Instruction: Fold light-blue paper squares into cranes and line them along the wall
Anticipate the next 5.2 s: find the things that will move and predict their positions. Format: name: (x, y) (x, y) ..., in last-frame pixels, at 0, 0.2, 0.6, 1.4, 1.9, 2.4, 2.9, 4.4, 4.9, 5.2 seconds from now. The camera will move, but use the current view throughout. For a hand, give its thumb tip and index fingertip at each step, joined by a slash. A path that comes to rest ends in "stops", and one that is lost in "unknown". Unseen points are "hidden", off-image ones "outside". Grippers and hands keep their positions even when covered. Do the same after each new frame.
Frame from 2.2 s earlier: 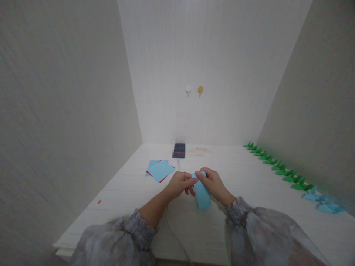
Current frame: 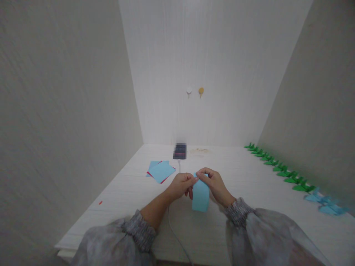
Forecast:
light-blue folded paper: (201, 194) (201, 195) (201, 195) (195, 174) (194, 183) (197, 186) (196, 185) stops
left hand: (198, 178)/(195, 186) (198, 179)/(195, 188) (198, 178)/(195, 188) (190, 168)/(187, 175) (192, 174)/(190, 175) (194, 175)/(192, 178) (194, 179)/(192, 175) (193, 176)/(190, 171) stops
right hand: (198, 174)/(199, 178) (198, 174)/(198, 179) (198, 173)/(199, 180) (196, 175)/(194, 178) (194, 183)/(196, 185) (197, 175)/(198, 183) (197, 175)/(197, 183) (197, 176)/(195, 180) stops

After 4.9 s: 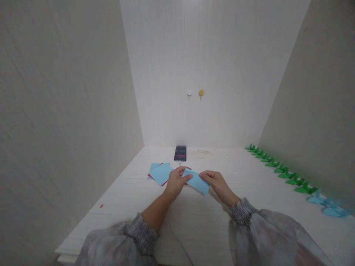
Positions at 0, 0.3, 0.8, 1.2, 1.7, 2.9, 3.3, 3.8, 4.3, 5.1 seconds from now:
light-blue folded paper: (196, 183) (197, 184) (191, 176) (194, 177) (199, 185) (198, 184) (200, 181) (198, 179) (193, 181) (195, 176)
left hand: (193, 176)/(190, 170) (194, 177)/(191, 171) (187, 171)/(184, 166) (190, 172)/(186, 167) (195, 176)/(191, 171) (190, 177)/(191, 178) (185, 172)/(185, 173) (190, 170)/(190, 176) (191, 173)/(189, 168) (192, 174)/(194, 176)
right hand: (200, 175)/(198, 180) (200, 176)/(197, 180) (204, 172)/(201, 175) (203, 171)/(200, 171) (200, 177)/(199, 179) (202, 177)/(198, 180) (204, 175)/(202, 178) (202, 173)/(200, 176) (198, 178)/(198, 185) (201, 173)/(201, 184)

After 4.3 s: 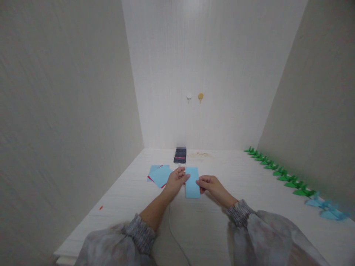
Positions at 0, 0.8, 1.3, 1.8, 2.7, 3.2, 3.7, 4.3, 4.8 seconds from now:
light-blue folded paper: (192, 183) (195, 178) (194, 178) (195, 177) (195, 182) (194, 181) (194, 180) (195, 177) (196, 173)
left hand: (191, 175)/(189, 170) (192, 176)/(194, 177) (191, 175)/(193, 177) (192, 176)/(191, 179) (190, 176)/(191, 175) (192, 175)/(192, 175) (190, 173)/(191, 171) (194, 177)/(192, 175) (195, 180)/(190, 171)
right hand: (198, 180)/(198, 187) (201, 175)/(201, 186) (200, 176)/(199, 185) (201, 175)/(201, 185) (202, 177)/(198, 176) (203, 176)/(198, 177) (203, 177)/(198, 177) (203, 174)/(199, 172) (201, 173)/(199, 180)

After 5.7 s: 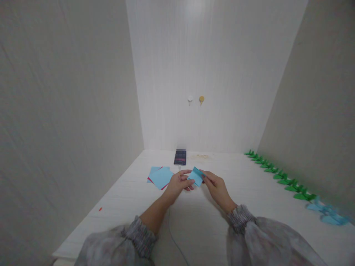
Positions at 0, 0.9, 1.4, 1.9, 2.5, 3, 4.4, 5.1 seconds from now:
light-blue folded paper: (196, 177) (199, 173) (192, 177) (192, 177) (193, 182) (193, 184) (193, 186) (196, 190)
left hand: (195, 181)/(192, 172) (191, 179)/(190, 178) (189, 173)/(192, 175) (195, 181)/(195, 175) (193, 178)/(193, 176) (194, 179)/(193, 176) (193, 178)/(191, 175) (195, 183)/(194, 177)
right hand: (204, 177)/(198, 173) (204, 175)/(204, 178) (200, 184)/(194, 182) (200, 180)/(200, 184) (199, 182)/(200, 186) (200, 181)/(200, 182) (200, 181)/(199, 181) (200, 181)/(200, 177)

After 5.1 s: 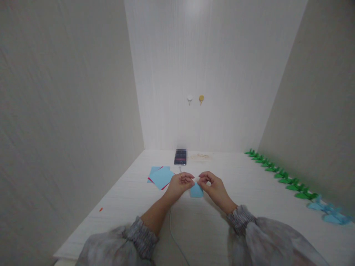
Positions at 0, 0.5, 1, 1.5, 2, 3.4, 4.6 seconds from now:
left hand: (195, 183)/(194, 177) (193, 181)/(190, 175) (193, 180)/(189, 174) (196, 184)/(194, 184) (193, 180)/(190, 180) (195, 183)/(192, 184) (192, 176)/(193, 177)
right hand: (199, 181)/(200, 178) (201, 180)/(198, 181) (200, 180)/(198, 183) (198, 183)/(196, 187) (198, 181)/(196, 187) (200, 182)/(197, 187) (199, 181)/(201, 187)

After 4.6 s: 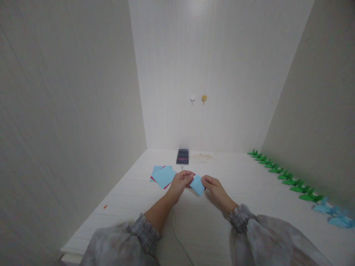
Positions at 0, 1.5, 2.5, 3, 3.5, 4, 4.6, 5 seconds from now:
left hand: (194, 175)/(195, 177) (195, 179)/(195, 183) (194, 181)/(192, 186) (192, 179)/(190, 183) (193, 178)/(193, 182) stops
right hand: (201, 180)/(203, 186) (201, 182)/(198, 182) (201, 185)/(195, 182) (202, 184)/(195, 183) (201, 183)/(194, 180) (200, 182)/(198, 179) (201, 181)/(200, 176) (200, 182)/(200, 178)

